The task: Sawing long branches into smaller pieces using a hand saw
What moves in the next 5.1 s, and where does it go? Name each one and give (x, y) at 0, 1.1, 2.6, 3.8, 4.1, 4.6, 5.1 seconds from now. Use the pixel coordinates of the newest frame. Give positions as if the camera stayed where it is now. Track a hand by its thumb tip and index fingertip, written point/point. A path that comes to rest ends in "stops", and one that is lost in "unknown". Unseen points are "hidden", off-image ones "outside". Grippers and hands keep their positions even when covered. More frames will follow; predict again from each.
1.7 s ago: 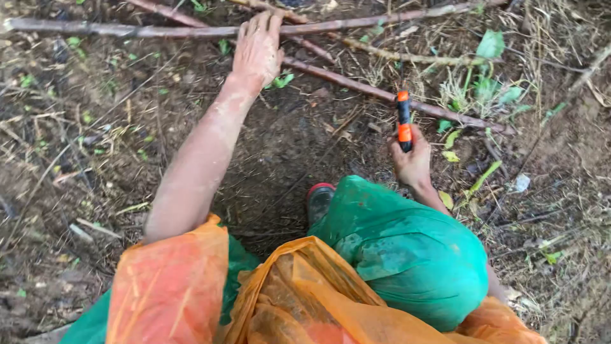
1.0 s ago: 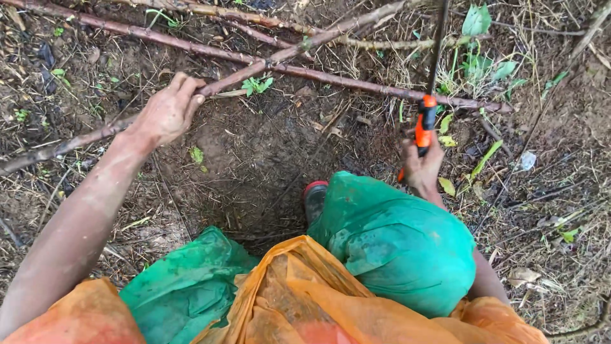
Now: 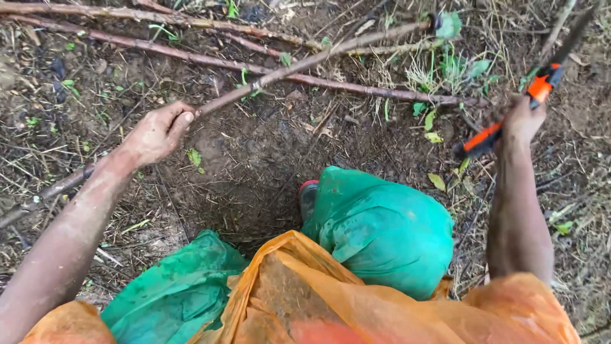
orange and black hand saw: (544, 81) (435, 99) (282, 71) (276, 68) (275, 66) (270, 49) (280, 78)
long grey-brown branch: (205, 109) (176, 104) (159, 69) (158, 75) stops
left hand: (191, 117)/(191, 121) (176, 112)/(172, 112) (198, 52)/(186, 47) (230, 40)/(216, 38) stops
right hand: (510, 100)/(518, 97) (417, 133)/(421, 129) (284, 104)/(290, 102) (279, 99)/(283, 98) (280, 101)/(282, 100) (277, 83)/(275, 80) (284, 110)/(287, 101)

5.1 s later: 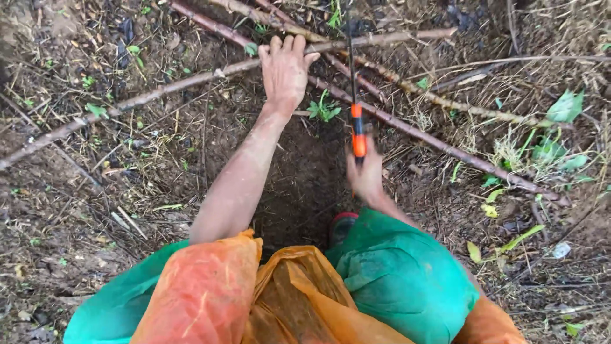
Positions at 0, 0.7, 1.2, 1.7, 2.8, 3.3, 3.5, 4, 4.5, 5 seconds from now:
orange and black hand saw: (356, 113) (360, 130) (359, 86) (362, 112) (363, 108) (401, 110) (388, 62) (376, 32) (427, 34) (397, 101)
long grey-brown branch: (227, 71) (229, 76) (234, 76) (229, 81) (229, 81) (179, 105) (189, 111) (199, 133) (205, 107) (195, 105)
left hand: (320, 53)/(302, 49) (321, 56)/(304, 54) (324, 58)/(306, 51) (323, 58)/(305, 52) (323, 61)/(302, 58) (320, 74)/(300, 66) (323, 85)/(303, 85) (314, 115)/(291, 113) (366, 44)/(346, 51) (249, 97)/(239, 84)
right hand: (349, 148)/(355, 140) (355, 162)/(358, 157) (354, 126)/(356, 123) (358, 150)/(358, 148) (357, 149)/(356, 141) (384, 144)/(392, 142) (376, 106)/(387, 101) (399, 82)/(409, 35) (426, 50)/(439, 39) (393, 143)/(394, 137)

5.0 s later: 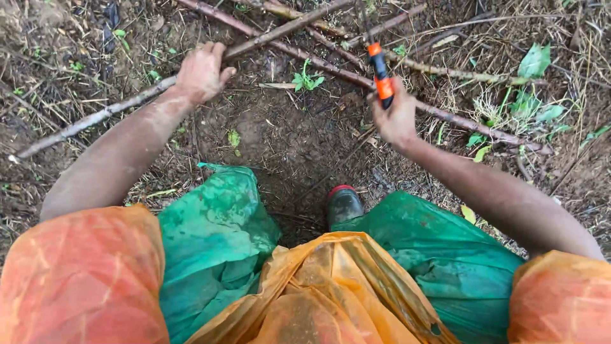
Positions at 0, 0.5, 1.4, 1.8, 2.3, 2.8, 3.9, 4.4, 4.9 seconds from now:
orange and black hand saw: (375, 54) (361, 69) (394, 64) (397, 66) (395, 67) (372, 63) (345, 77) (342, 81) (340, 46)
long grey-brown branch: (181, 78) (189, 64) (180, 69) (180, 69) (180, 69) (180, 69) (181, 74) hidden hidden
short brown branch piece: (386, 26) (386, 26) (344, 18) (354, 16) (345, 14) (363, 15) stops
left hand: (234, 68)/(223, 56) (258, 39)/(250, 29) (319, 29)/(319, 23) (332, 28)/(323, 21) (329, 22)/(322, 18) (302, 14)/(293, 17) (304, 18)/(289, 12) unknown
right hand: (376, 97)/(376, 90) (364, 109)/(363, 98) (394, 97)/(398, 83) (386, 102)/(390, 101) (385, 102)/(389, 100) (368, 99)/(370, 95) (347, 109)/(346, 107) (345, 111)/(344, 106) (341, 84)/(338, 84)

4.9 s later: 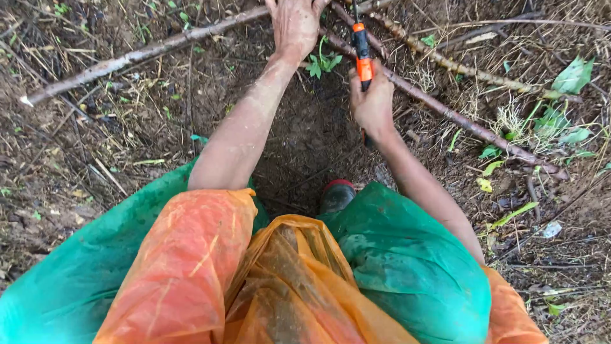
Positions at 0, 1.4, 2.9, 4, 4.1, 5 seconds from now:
orange and black hand saw: (360, 34) (360, 38) (369, 63) (374, 76) (371, 61) (426, 77)
long grey-brown branch: hidden (212, 42) (214, 54) (211, 50) (210, 59) (218, 53)
right hand: (354, 78)/(351, 77) (357, 84)/(359, 92) (366, 102)/(362, 101) (367, 109)/(371, 117) (368, 102)/(369, 98) (410, 113)/(403, 123)

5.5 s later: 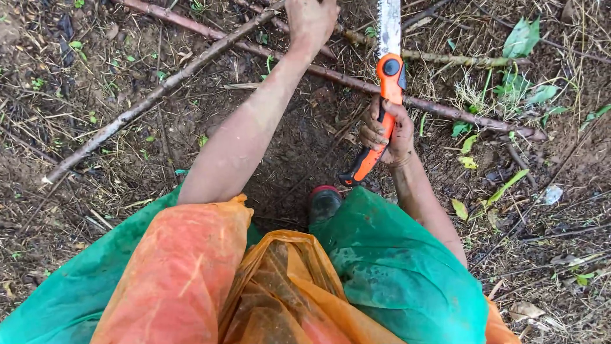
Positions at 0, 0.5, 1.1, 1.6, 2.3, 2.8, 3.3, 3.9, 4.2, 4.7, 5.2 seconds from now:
orange and black hand saw: (390, 69) (391, 63) (366, 67) (378, 67) (375, 73) (377, 75) (382, 75) (372, 76) (352, 84) (334, 89) (335, 85)
long grey-brown branch: (167, 87) (167, 87) (179, 70) (215, 72) (215, 72) (215, 72) (215, 72) (215, 72) (216, 75) (237, 43) (233, 42)
short brown branch piece: hidden hidden hidden hidden outside (302, 11) (317, 6) outside stops
left hand: outside (245, 34)/outside (236, 34)/(247, 30) unknown
right hand: (384, 102)/(374, 115) (393, 96)/(377, 110) (359, 102)/(358, 117) (365, 100)/(364, 110) (360, 107)/(363, 114) (362, 107)/(365, 116) (364, 106)/(366, 118) (356, 109)/(360, 118) (342, 117)/(346, 121) (331, 122)/(335, 124) (333, 117)/(334, 119)

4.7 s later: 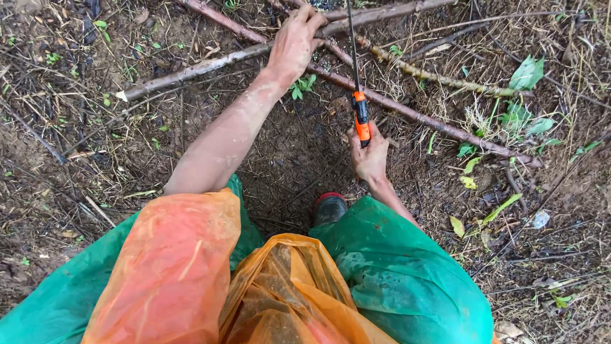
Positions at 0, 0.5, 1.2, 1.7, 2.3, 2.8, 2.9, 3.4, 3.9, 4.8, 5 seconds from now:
orange and black hand saw: (359, 100) (358, 96) (363, 95) (363, 81) (364, 79) (369, 77) (365, 56) (374, 94) (374, 79) (361, 59) (363, 57)
long grey-brown branch: (277, 45) (272, 44) (288, 38) (294, 44) (298, 25) (298, 27) (295, 26) (311, 27) (304, 30) (290, 35) (286, 34)
left hand: (318, 44)/(323, 20) (322, 36)/(323, 20) (336, 34)/(327, 23) (334, 42)/(332, 30) (336, 23)/(328, 10) (334, 25)/(337, 8) (343, 19)/(331, 2) (335, 23)/(328, 5) unknown
right hand: (353, 131)/(355, 133) (354, 127)/(353, 129) (365, 129)/(360, 130) (360, 110)/(362, 115) (363, 111)/(365, 106) (368, 108)/(371, 113) (367, 95)/(364, 101) (369, 122)/(371, 128) (376, 112)/(377, 116) (359, 95)/(358, 95) (359, 93)/(369, 84)

